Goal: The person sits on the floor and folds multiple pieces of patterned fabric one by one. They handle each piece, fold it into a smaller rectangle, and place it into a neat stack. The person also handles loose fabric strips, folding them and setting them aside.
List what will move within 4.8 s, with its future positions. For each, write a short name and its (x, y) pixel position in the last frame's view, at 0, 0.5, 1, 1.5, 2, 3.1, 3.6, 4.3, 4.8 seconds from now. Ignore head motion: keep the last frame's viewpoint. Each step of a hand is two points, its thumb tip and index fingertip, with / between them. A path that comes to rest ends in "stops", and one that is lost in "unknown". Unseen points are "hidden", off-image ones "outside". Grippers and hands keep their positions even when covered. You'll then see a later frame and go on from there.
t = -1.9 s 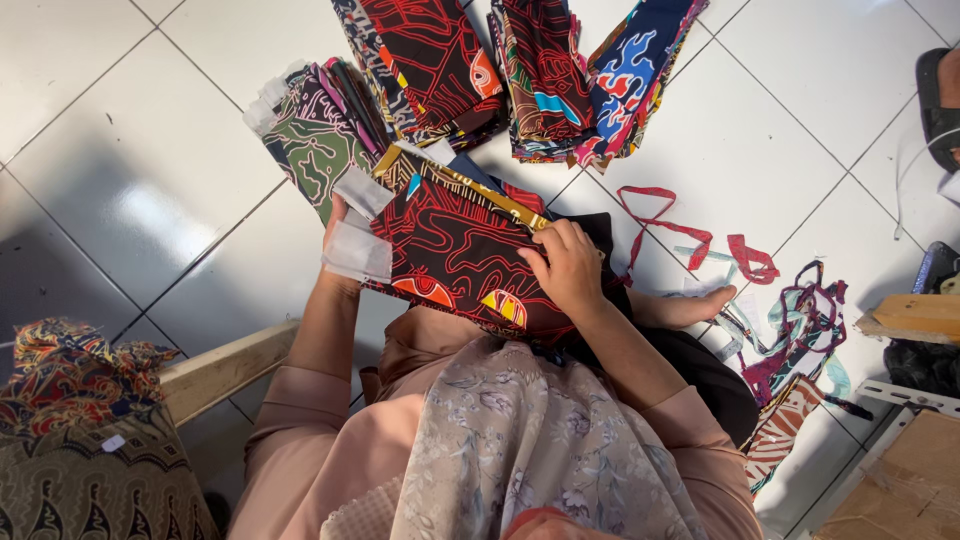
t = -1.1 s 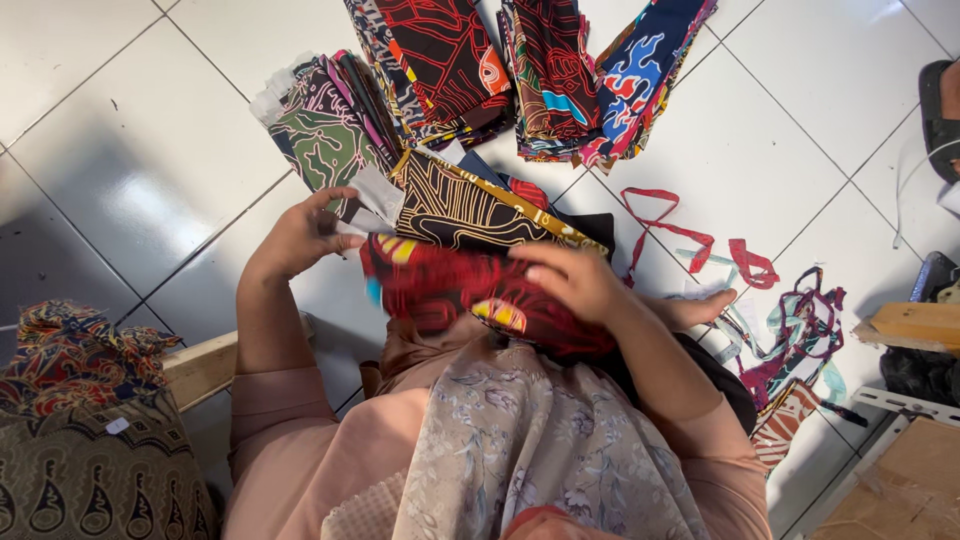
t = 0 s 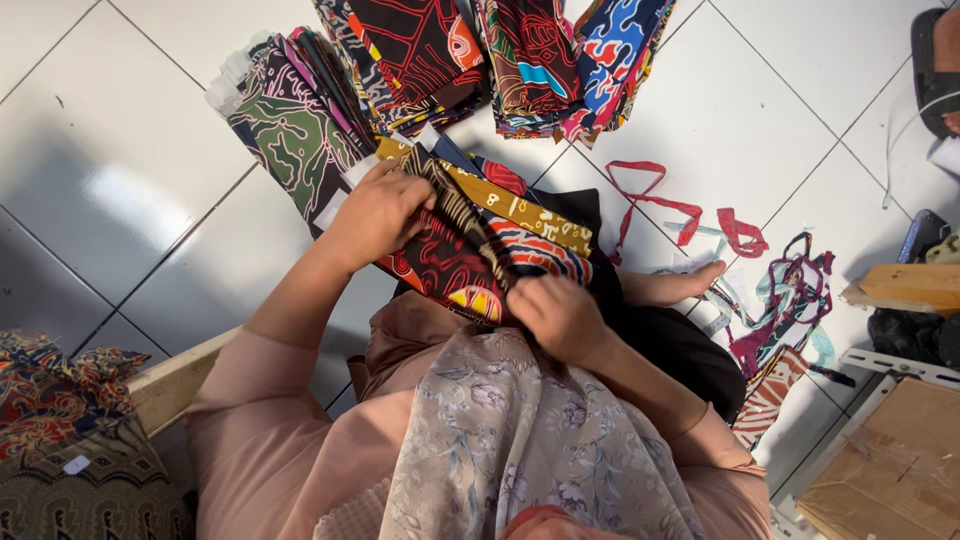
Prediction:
black fabric with red line pattern: (447, 262) (430, 316) (457, 279) (451, 314) hidden (529, 243) (522, 219) (473, 229) (468, 215)
navy fabric with white marks and orange circles: (537, 252) (537, 252) (476, 217) (439, 286) (489, 236) (458, 140) (469, 148) (480, 155) (501, 161)
left hand: (420, 222)/(427, 199) (344, 290)/(352, 276) (413, 230)/(421, 197) (354, 276)/(357, 256) (387, 215)/(390, 199) (401, 259)/(404, 227) (483, 216)/(472, 178) (380, 240)/(347, 219) (417, 242)/(414, 203)
right hand: (521, 309)/(515, 293) (517, 355)/(510, 337) (538, 280)/(545, 259) (564, 342)/(550, 321) (527, 299)/(510, 277) (581, 247)/(560, 226) (603, 279)/(589, 248) (549, 258)/(541, 215) (465, 309)/(480, 233)

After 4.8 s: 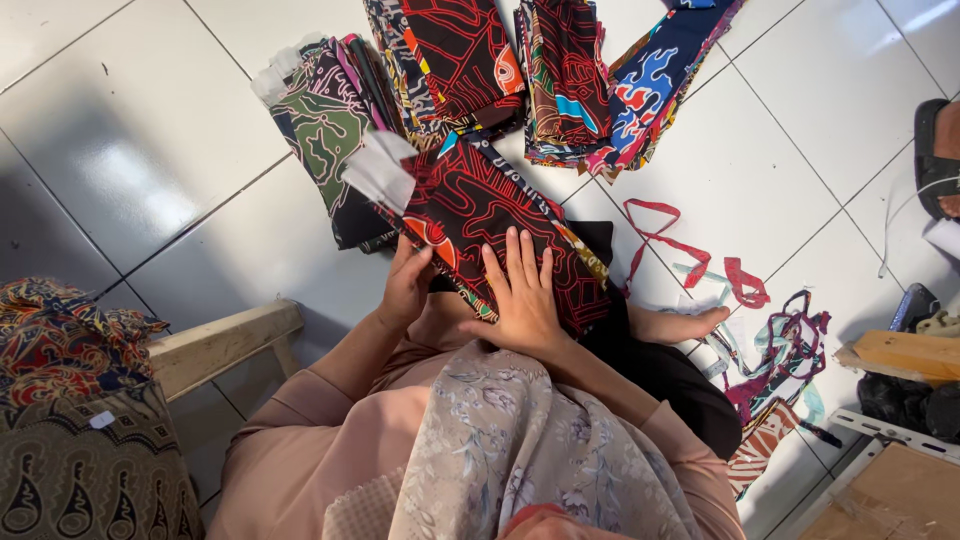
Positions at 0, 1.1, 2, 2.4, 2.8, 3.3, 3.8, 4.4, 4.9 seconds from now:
black fabric with red line pattern: (480, 228) (515, 194) hidden hidden hidden hidden hidden hidden hidden
teal fabric with pink and yellow ovals: hidden (456, 236) (570, 226) (532, 239) (533, 217) (538, 209) (538, 215) (559, 236) (532, 226)
purple fabric with yellow lines: hidden hidden (482, 143) (460, 175) stops
left hand: (429, 248)/(430, 213) (455, 230)/(486, 219) (517, 249)/(509, 206) (490, 254)/(453, 194) (493, 246)/(474, 194) (490, 253)/(480, 241) (494, 289)/(502, 279) (498, 250)/(501, 242) (477, 229)/(474, 231)
right hand: (468, 316)/(491, 244) (513, 259)/(524, 215) (603, 226)/(585, 217) (556, 231)/(580, 201) (537, 348)/(523, 316) (542, 323)/(537, 312) (522, 330)/(524, 322) (656, 298)/(643, 289) (564, 287)/(584, 265)

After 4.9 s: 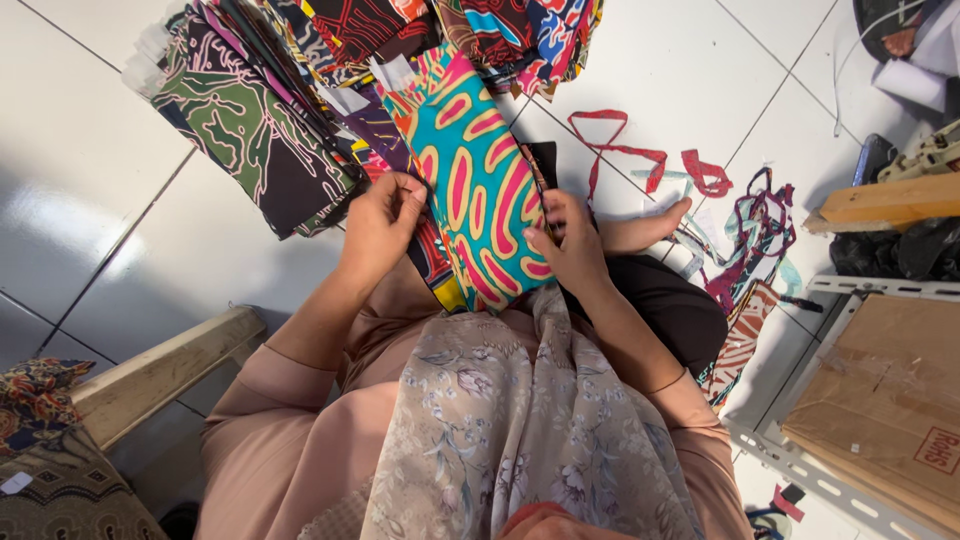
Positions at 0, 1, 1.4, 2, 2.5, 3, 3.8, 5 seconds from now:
teal fabric with pink and yellow ovals: (477, 183) (482, 211) (384, 205) (255, 142) (241, 143) stops
purple fabric with yellow lines: (382, 135) (382, 135) (382, 135) (468, 187) (471, 181) (453, 171) (505, 195) (464, 218)
left hand: (422, 191)/(420, 193) (444, 216)/(478, 252) (387, 181)/(383, 137) (272, 149)/(229, 130) (445, 225)/(432, 208) (463, 245)/(479, 226) (444, 120)/(441, 101) (382, 189)/(419, 167)
right hand: (531, 232)/(548, 204) (561, 202)/(549, 177) (534, 222)/(503, 174) (505, 228)/(513, 199) (520, 231)/(525, 226) (509, 257)/(510, 247) (612, 216)/(614, 190) (538, 231)/(509, 208)

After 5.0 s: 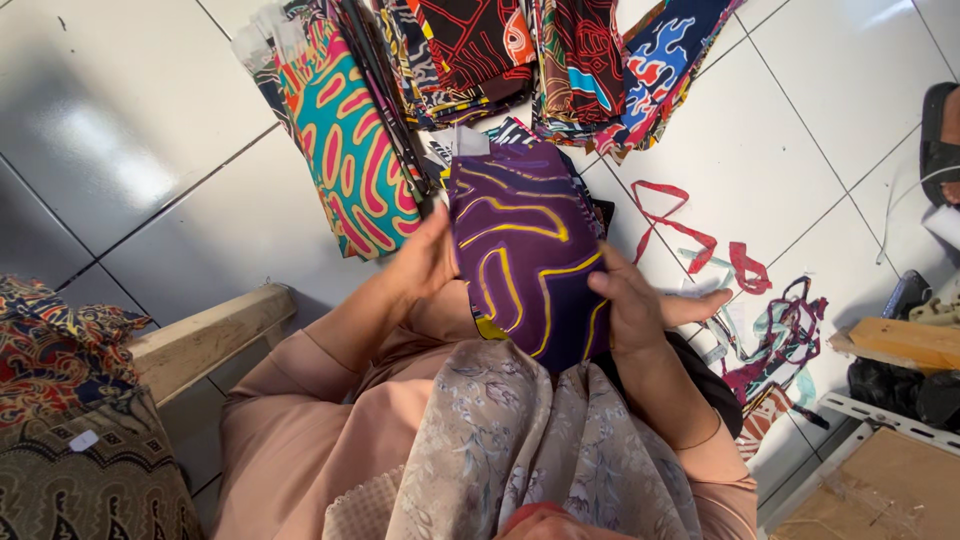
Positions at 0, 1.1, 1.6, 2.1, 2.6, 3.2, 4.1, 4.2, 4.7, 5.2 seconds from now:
purple fabric with yellow lines: (528, 252) (341, 139) (341, 139) (341, 139) (341, 139) (341, 139) hidden hidden hidden hidden
black and white striped fabric with teal patch: (510, 133) (509, 205) (513, 204) (552, 250) (524, 220) (526, 226) (342, 146) (346, 132) (322, 132) (322, 132)
pink striped fabric: hidden hidden hidden hidden hidden hidden (524, 209) (522, 208) (525, 205) (556, 237)
left hand: (457, 208)/(492, 196) (490, 288)/(511, 262) (507, 293)/(519, 269) (539, 160)/(548, 156) (486, 146)/(491, 144) (495, 245)/(532, 277) (325, 142)/(288, 98) (340, 146)/(306, 111) (500, 229)/(504, 218) (522, 174)/(525, 159)
right hand: (597, 279)/(572, 252) (523, 336)/(523, 312) (570, 290)/(568, 297) (636, 259)/(637, 253) (585, 325)/(576, 286) (600, 261)/(597, 253) (527, 304)/(538, 279) (520, 301)/(532, 279) (552, 277)/(546, 268) (595, 213)/(600, 203)

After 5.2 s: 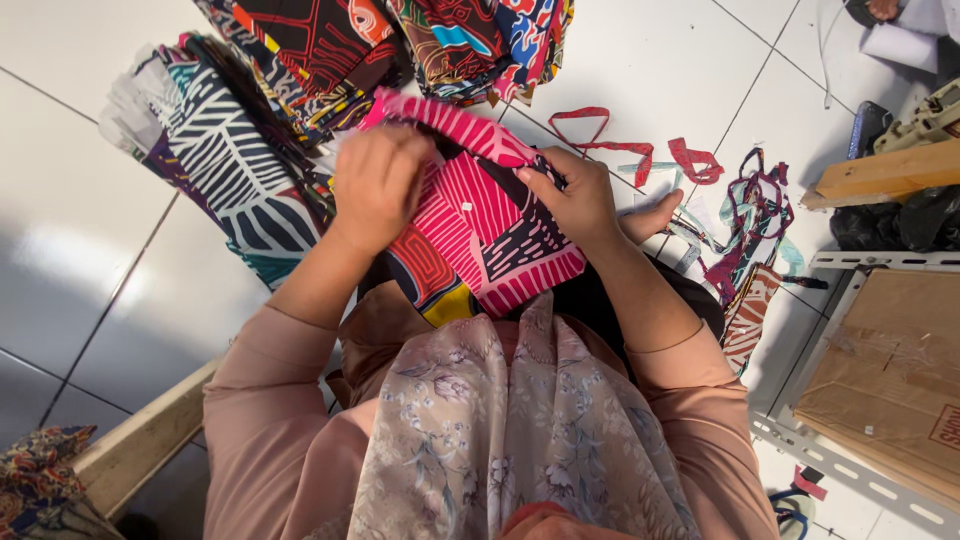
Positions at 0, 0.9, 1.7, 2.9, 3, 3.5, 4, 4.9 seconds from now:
pink striped fabric: (487, 210) (431, 214) (205, 171) (197, 150) (191, 148) (137, 122) (173, 129) (165, 93)
left hand: (429, 157)/(424, 143) (417, 230)/(425, 220) (235, 206)/(190, 180) (284, 153)/(225, 135) (270, 136)/(213, 129) (201, 139)/(142, 111) (254, 125)/(181, 106) (236, 90)/(213, 95)
right hand: (522, 173)/(526, 161) (512, 206)/(516, 196) (429, 232)/(406, 200) (445, 221)/(424, 201) (445, 219)/(424, 199) (446, 218)/(424, 199) (446, 217)/(423, 198) (433, 228)/(414, 204)

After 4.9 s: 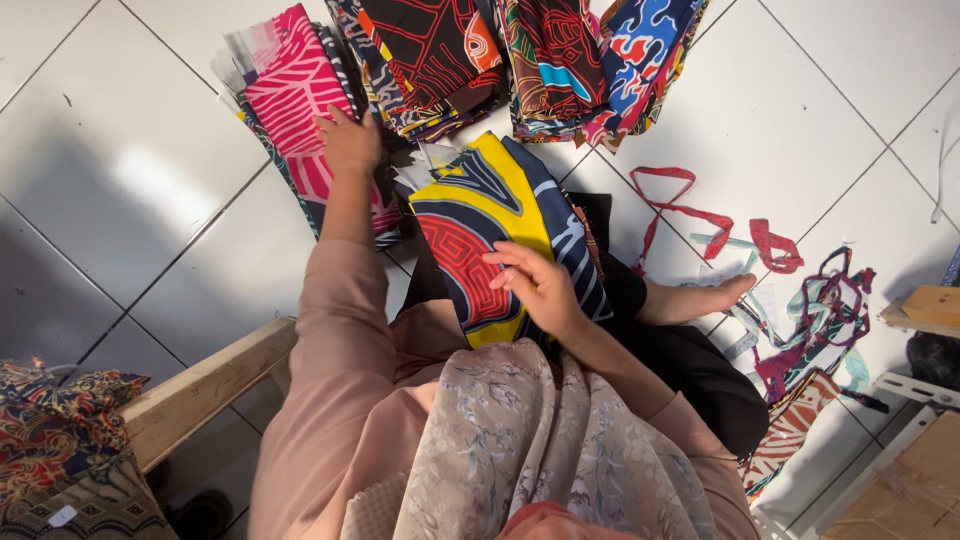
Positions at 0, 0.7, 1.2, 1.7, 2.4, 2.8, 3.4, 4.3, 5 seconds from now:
pink striped fabric: (305, 112) (329, 139) stops
yellow fabric with red and navy shapes: (480, 237) (499, 213) (513, 243) (512, 242) (550, 259) (559, 253) (546, 250) (455, 239) (325, 164)
navy fabric with pale blue curves: (562, 225) (562, 225) (562, 225) (562, 225) (562, 225) (562, 225) (562, 225) (562, 225) (525, 223)
left hand: (355, 117)/(336, 118) (465, 253)/(451, 271) (487, 256)/(478, 263) (520, 261)/(499, 271) (486, 254)/(485, 237) (517, 225)/(504, 201) (515, 213)/(503, 200) (402, 199)/(410, 176) (450, 211)/(445, 189)
right hand: (510, 272)/(496, 246) (538, 274)/(546, 252) (568, 280)/(564, 260) (523, 323)/(560, 274) (622, 233)/(612, 207) (650, 235)/(647, 208) (624, 243)/(615, 234) (525, 270)/(513, 264) (532, 289)/(538, 261)

